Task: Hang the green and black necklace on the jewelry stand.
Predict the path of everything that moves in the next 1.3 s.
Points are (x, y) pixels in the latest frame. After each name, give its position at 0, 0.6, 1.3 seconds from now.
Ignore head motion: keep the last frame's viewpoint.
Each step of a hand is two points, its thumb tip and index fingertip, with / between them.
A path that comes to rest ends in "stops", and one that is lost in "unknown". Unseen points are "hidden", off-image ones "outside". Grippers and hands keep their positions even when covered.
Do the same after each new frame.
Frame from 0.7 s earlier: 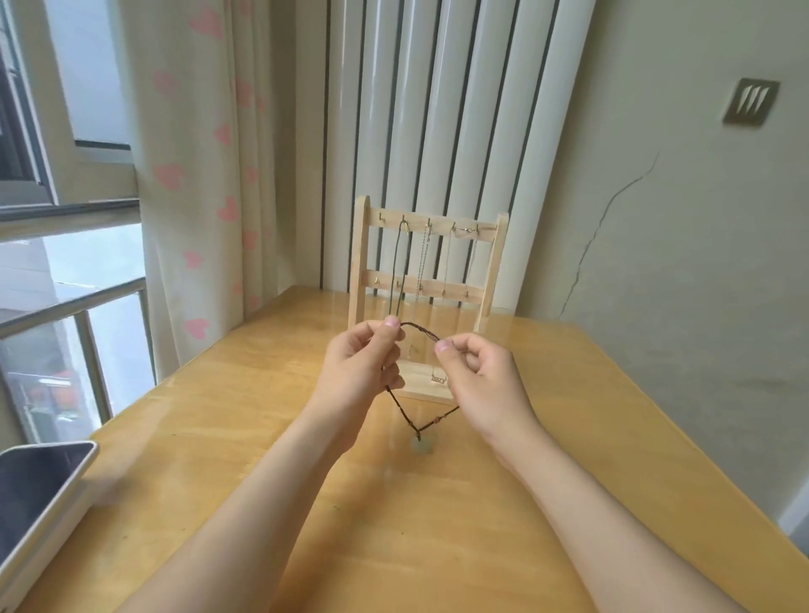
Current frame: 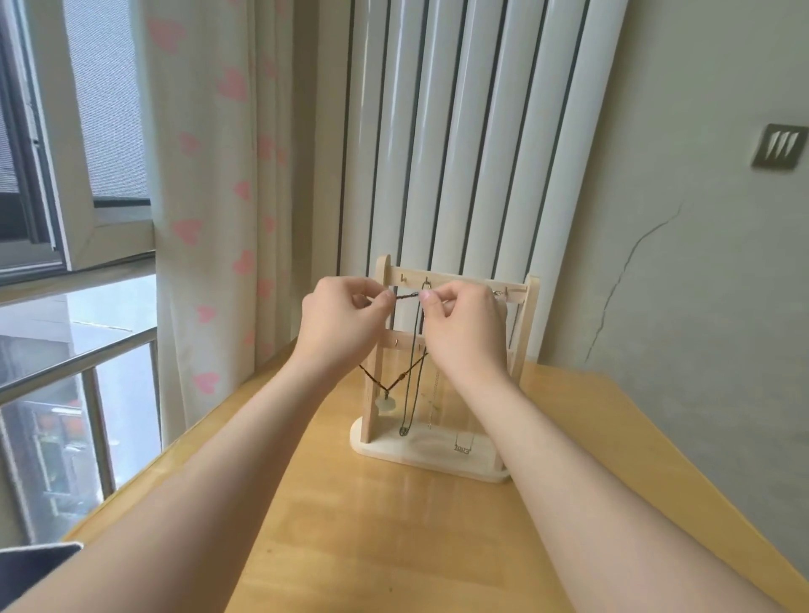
black cord necklace with green pendant: (386, 386) (394, 356) (378, 377)
left hand: (387, 288)/(394, 303) (383, 267)/(389, 269) (392, 287)/(393, 294)
right hand: (428, 287)/(421, 301) (431, 275)/(426, 285) (419, 297)/(416, 320)

